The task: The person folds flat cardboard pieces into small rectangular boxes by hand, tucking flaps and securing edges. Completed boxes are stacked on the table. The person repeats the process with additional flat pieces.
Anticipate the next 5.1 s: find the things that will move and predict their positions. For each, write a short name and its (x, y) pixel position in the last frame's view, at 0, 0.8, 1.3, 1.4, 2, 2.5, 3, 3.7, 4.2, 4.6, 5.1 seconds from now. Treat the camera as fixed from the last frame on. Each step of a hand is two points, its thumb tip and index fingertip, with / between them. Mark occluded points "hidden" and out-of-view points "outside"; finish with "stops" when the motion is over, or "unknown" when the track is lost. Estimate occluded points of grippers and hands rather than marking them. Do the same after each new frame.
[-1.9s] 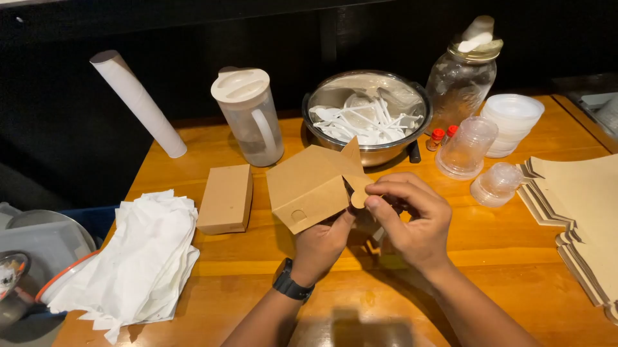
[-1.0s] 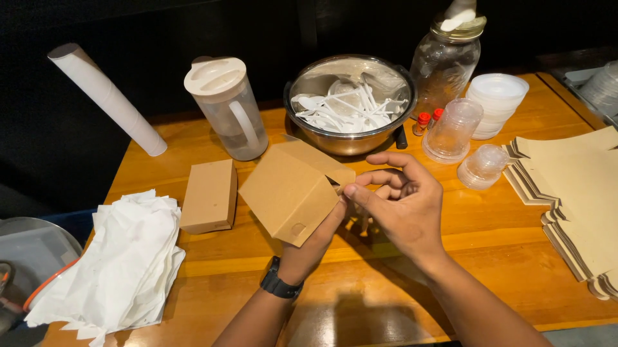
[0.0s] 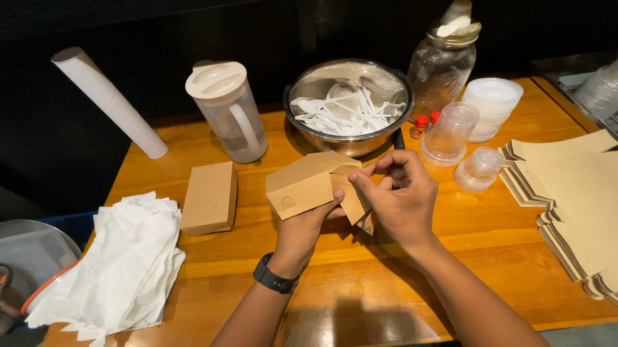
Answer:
brown cardboard takeout box: (315, 183) (313, 180) (317, 182) (314, 182) (303, 181) (305, 181) (304, 180) (301, 179) (300, 178) (299, 177) (313, 160)
left hand: (349, 189)/(328, 171) (346, 185)/(331, 174) (348, 186)/(329, 174) (345, 184)/(326, 175) (324, 170)/(315, 174) (329, 173)/(322, 180) (327, 179)/(323, 184) (323, 178)/(316, 176) (324, 180)/(316, 175) (319, 172)/(314, 168) (362, 240)/(347, 170)
right hand: (355, 172)/(381, 167) (355, 174)/(381, 168) (358, 174)/(389, 148) (355, 175)/(391, 151) (351, 198)/(349, 189) (352, 181)/(358, 184) (349, 179)/(357, 180) (349, 181)/(349, 178) (345, 182)/(345, 182) (339, 186)/(340, 180) (351, 174)/(358, 145)

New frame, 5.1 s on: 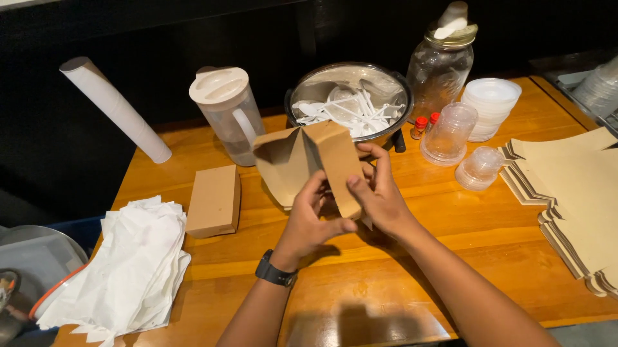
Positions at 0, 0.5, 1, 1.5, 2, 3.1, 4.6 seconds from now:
brown cardboard takeout box: (314, 162) (301, 156) (293, 158) (293, 184) (306, 181) (359, 189) (342, 179)
left hand: (363, 239)/(347, 171) (327, 187)/(309, 165) (321, 190)/(308, 160) (318, 207)/(309, 183) (328, 188)/(338, 183) (344, 195)/(331, 179) (334, 190)/(328, 184)
right hand: (352, 175)/(358, 147) (349, 228)/(346, 168) (360, 182)/(349, 178) (359, 181)/(352, 181) (344, 198)/(359, 165) (362, 201)/(362, 153) (342, 182)/(353, 176)

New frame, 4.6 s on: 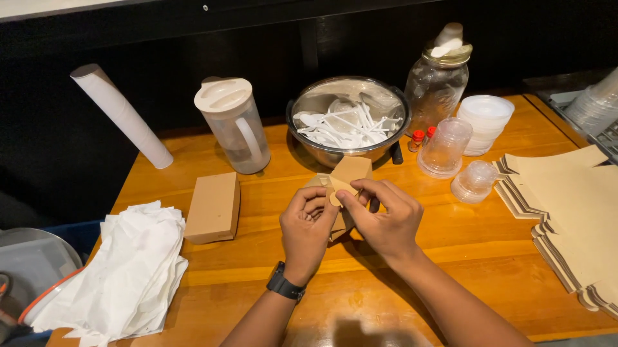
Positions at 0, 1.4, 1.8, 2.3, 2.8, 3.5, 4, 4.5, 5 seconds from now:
brown cardboard takeout box: (342, 188) (335, 209) (338, 209) (336, 208) (335, 206) (324, 199) (315, 194) (314, 190) (319, 183)
left hand: (334, 198)/(328, 192) (336, 200)/(332, 198) (338, 203)/(337, 197) (329, 197)/(325, 192) (330, 197)/(325, 192) (314, 187)/(306, 180) (313, 182)/(309, 177) (293, 180)/(290, 172) (297, 182)/(297, 169)
right hand: (341, 190)/(352, 185) (353, 185)/(364, 173) (355, 182)/(364, 182) (349, 190)/(365, 172) (347, 190)/(365, 165) (335, 216)/(345, 177) (342, 217)/(340, 203) (330, 225)/(331, 206) (343, 204)/(339, 200)

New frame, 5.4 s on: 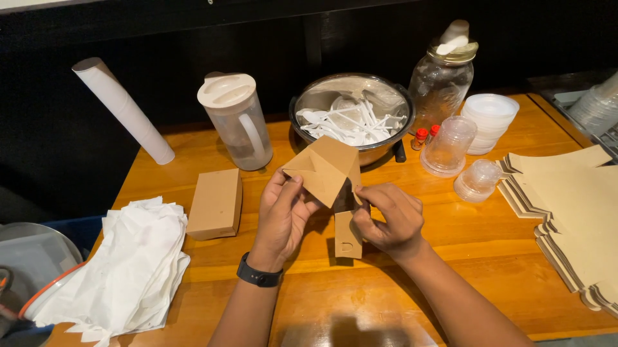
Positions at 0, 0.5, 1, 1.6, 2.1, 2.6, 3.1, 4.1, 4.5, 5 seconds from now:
brown cardboard takeout box: (326, 181) (328, 181) (330, 181) (333, 183) (330, 184) (333, 186) (333, 186) (361, 177) (359, 181) (357, 182)
left hand: (299, 177)/(302, 164) (317, 182)/(319, 170) (328, 188)/(326, 181) (337, 194)/(333, 187) (339, 196)/(333, 185) (342, 199)/(336, 188) (341, 202)/(337, 194) (314, 183)/(273, 155) (340, 208)/(314, 150) (325, 195)/(307, 149)
right hand: (361, 197)/(353, 189) (335, 222)/(339, 203) (348, 197)/(361, 203) (349, 192)/(362, 195) (352, 194)/(362, 193) (349, 198)/(358, 195) (350, 207)/(358, 197) (413, 141)/(393, 136) (395, 148)/(377, 149) (396, 157)/(392, 147)

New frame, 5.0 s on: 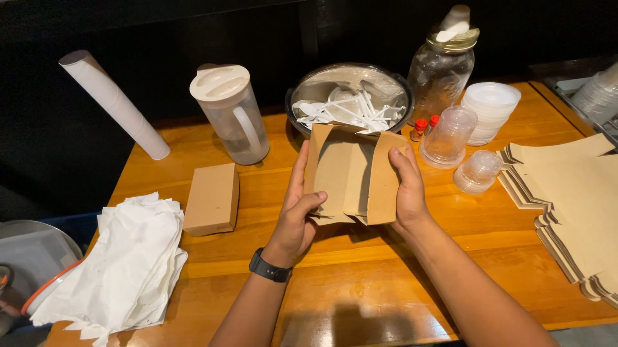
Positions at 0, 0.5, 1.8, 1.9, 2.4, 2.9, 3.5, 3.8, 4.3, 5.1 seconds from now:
brown cardboard takeout box: (353, 175) (362, 180) (289, 199) (218, 179) (208, 178) (198, 189) stops
die-cut brown cardboard box blank: (575, 200) (575, 200) (575, 200) (575, 200) (575, 200) (575, 200) outside outside outside (332, 234)
left hand: (320, 191)/(302, 143) (356, 215)/(329, 151) (305, 230)/(260, 179) (242, 199)/(189, 173) (236, 188)/(194, 178) (344, 205)/(339, 213) (362, 216)/(357, 222) (362, 217)/(355, 225) (383, 236)/(394, 211) (314, 173)/(308, 162)
right hand: (393, 150)/(389, 139) (388, 152)/(391, 137) (363, 200)/(350, 161) (340, 198)/(336, 168) (331, 193)/(326, 177) (444, 159)/(450, 146) (558, 211)/(559, 207) (587, 206)/(578, 217) (584, 240)/(589, 258) (317, 128)/(323, 120)

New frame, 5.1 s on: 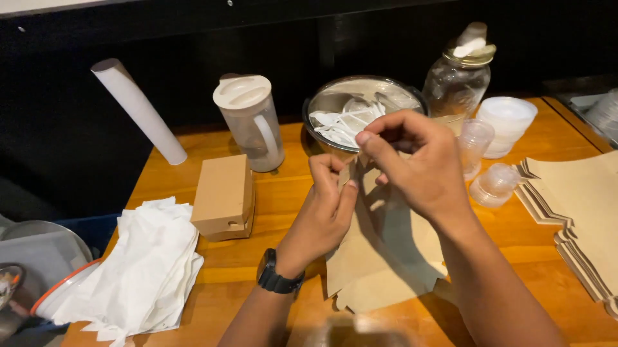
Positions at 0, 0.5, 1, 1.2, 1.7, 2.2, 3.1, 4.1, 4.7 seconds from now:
die-cut brown cardboard box blank: (386, 236) (377, 154) (397, 138) (402, 141) (401, 142) (400, 143) (401, 118) (413, 100) (412, 105)
left hand: (351, 180)/(345, 169) (361, 129)/(355, 139) (367, 126)/(364, 127) (371, 126)/(368, 128) (375, 122)/(371, 128) (370, 119)/(367, 127) (377, 125)/(373, 133) (370, 121)/(368, 129) (373, 122)/(375, 123)
right hand: (360, 137)/(364, 129) (400, 133)/(402, 116) (391, 119)/(432, 68) (383, 121)/(427, 63) (382, 127)/(415, 64) (380, 125)/(419, 57) (400, 109)/(455, 59) (381, 122)/(426, 88) (386, 119)/(426, 79)

